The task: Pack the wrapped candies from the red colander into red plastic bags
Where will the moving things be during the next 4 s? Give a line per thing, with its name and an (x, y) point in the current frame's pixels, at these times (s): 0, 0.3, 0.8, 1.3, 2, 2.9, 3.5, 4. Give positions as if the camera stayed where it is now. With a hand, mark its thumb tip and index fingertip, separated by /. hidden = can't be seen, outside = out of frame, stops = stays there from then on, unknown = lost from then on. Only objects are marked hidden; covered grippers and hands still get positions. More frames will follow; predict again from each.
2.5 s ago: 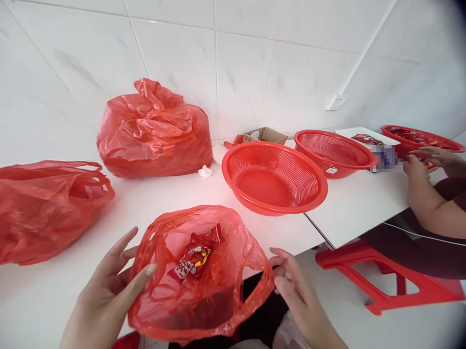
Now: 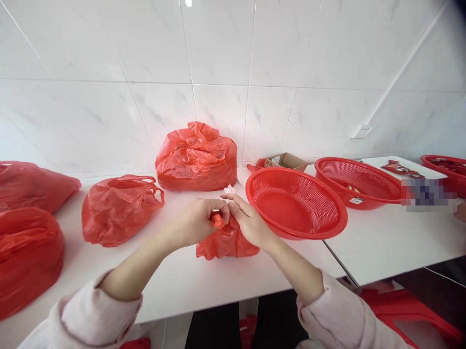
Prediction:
small red plastic bag: (226, 240) (223, 261) (215, 264) (212, 250) (222, 262) (217, 257) (224, 261) (216, 257)
left hand: (216, 221)/(224, 225) (212, 218)/(228, 210) (208, 227)/(220, 212) (192, 258)/(200, 255) (199, 259)/(203, 262) (186, 274)/(178, 297) (226, 237)/(230, 243) (220, 237)/(227, 233)
right hand: (229, 200)/(219, 195) (224, 221)/(216, 216) (225, 209)/(223, 218) (224, 201)/(222, 206) (240, 229)/(235, 231) (243, 213)/(248, 222) (202, 222)/(200, 224) (228, 230)/(231, 230)

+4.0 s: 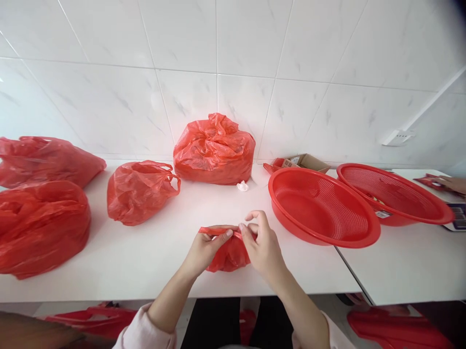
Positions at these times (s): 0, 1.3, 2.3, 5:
small red plastic bag: (229, 251) (231, 256) (236, 265) hidden
left hand: (235, 232)/(241, 229) (229, 239)/(220, 238) (225, 238)/(232, 235) unknown
right hand: (243, 227)/(246, 227) (238, 248)/(233, 252) (233, 240)/(230, 241) (277, 265)/(264, 252)

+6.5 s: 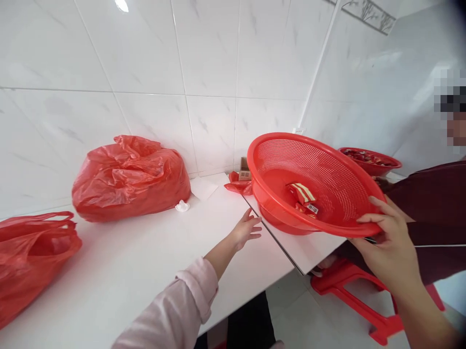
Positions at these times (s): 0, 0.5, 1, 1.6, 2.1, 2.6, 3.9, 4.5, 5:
red plastic colander: (284, 219) (294, 174) stops
red plastic colander: (315, 186) (313, 207) (312, 227) (228, 193) (267, 212) (243, 197) (237, 216) stops
red bag stuffed with spare bags: (31, 262) (31, 262) (31, 262) (31, 262) (31, 262) (31, 262) (31, 262) (31, 262) (1, 272)
dark red wrapped candy: hidden hidden (288, 248) (219, 211) (228, 212) (236, 215) (238, 242) stops
large red and gold candy packet: (301, 192) (305, 211) (310, 231) (243, 199) (275, 221) (255, 206) (242, 213) stops
red candy with white label: (312, 208) (315, 228) (319, 248) (294, 239) (278, 232) hidden (250, 223) stops
small red candy with gold print: hidden hidden (302, 248) hidden hidden hidden (237, 234) stops
small red candy with gold print: hidden hidden (315, 258) hidden hidden hidden (252, 234) stops

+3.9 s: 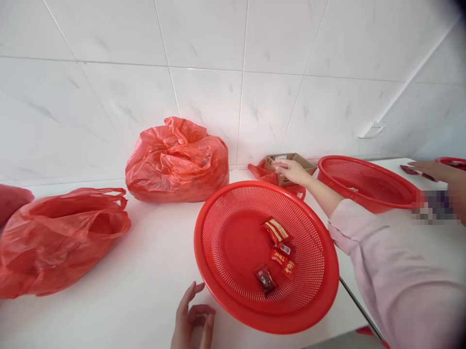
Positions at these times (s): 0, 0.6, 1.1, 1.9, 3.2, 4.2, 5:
small red plastic bag: hidden hidden hidden hidden (169, 329) (161, 289) (162, 347)
red bag stuffed with spare bags: (60, 240) (60, 240) (71, 237) (134, 256) (82, 220) stops
right hand: (276, 170)/(270, 166) (332, 200)/(332, 192) (251, 266)/(244, 255) (130, 267)/(132, 254) (229, 288)/(227, 259) (182, 309)/(187, 295) (206, 345)/(191, 339)

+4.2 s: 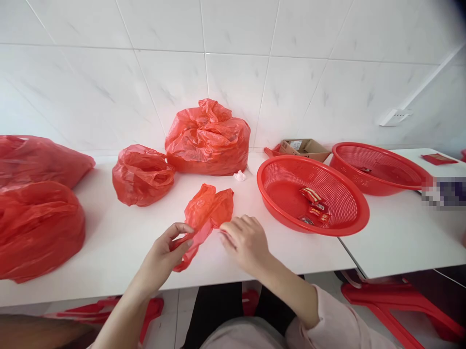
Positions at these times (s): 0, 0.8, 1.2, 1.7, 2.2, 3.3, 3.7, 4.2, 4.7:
small red plastic bag: (206, 218) (211, 248) (219, 240) (233, 243) (250, 246) (252, 252) stops
large red and gold candy packet: (310, 195) (310, 195) (310, 195) (310, 195) (310, 195) (305, 184) (258, 238) (255, 250) (255, 250)
small red candy with gold print: (314, 211) (314, 211) (314, 211) (314, 211) (314, 211) (314, 211) (314, 211) (306, 214) (299, 217)
left hand: (194, 237)/(191, 236) (178, 227)/(171, 216) (178, 243)/(190, 224) (202, 239)/(203, 239) (217, 240)/(218, 224) (223, 236)/(216, 217) (226, 231)/(218, 213) (222, 232)/(214, 214) (221, 231)/(213, 214)
right hand: (221, 232)/(222, 227) (240, 247)/(229, 245) (258, 250)/(250, 216) (268, 260)/(260, 224) unknown

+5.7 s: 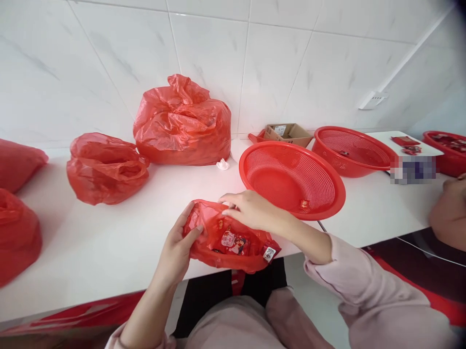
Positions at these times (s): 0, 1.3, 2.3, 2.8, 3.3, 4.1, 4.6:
small red plastic bag: (230, 238) (226, 240) (221, 243) (199, 242) (214, 246) (212, 232) (217, 243)
small red candy with gold print: (304, 205) (305, 206) (216, 227) hidden hidden hidden hidden
left hand: (204, 222)/(194, 203) (197, 229)/(183, 206) (180, 254)/(179, 246) unknown
right hand: (225, 213)/(220, 209) (304, 212)/(300, 201) (280, 235)/(286, 238) (322, 164)/(328, 182) (218, 181)/(220, 187) (227, 186)/(215, 182) (220, 212)/(215, 213)

